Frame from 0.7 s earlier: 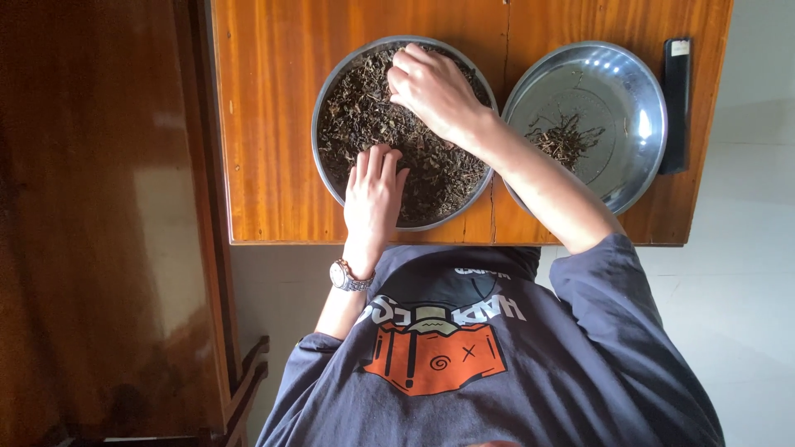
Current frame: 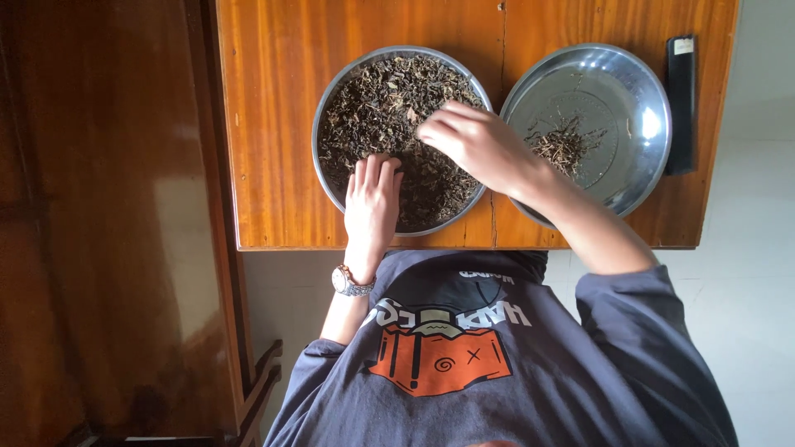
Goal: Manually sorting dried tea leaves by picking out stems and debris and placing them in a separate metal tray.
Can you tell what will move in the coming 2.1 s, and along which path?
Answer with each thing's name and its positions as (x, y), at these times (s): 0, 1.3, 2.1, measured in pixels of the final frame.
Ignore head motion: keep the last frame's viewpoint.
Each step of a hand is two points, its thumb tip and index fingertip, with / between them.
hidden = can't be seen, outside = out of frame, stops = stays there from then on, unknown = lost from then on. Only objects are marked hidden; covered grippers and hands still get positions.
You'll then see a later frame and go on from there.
small brown tea stem: (417, 135) (554, 170) (556, 173)
left hand: (401, 175)/(397, 168) (386, 125)/(381, 120) (371, 113)/(383, 89)
right hand: (431, 143)/(431, 134) (549, 166)/(570, 169) (558, 173)/(566, 172)

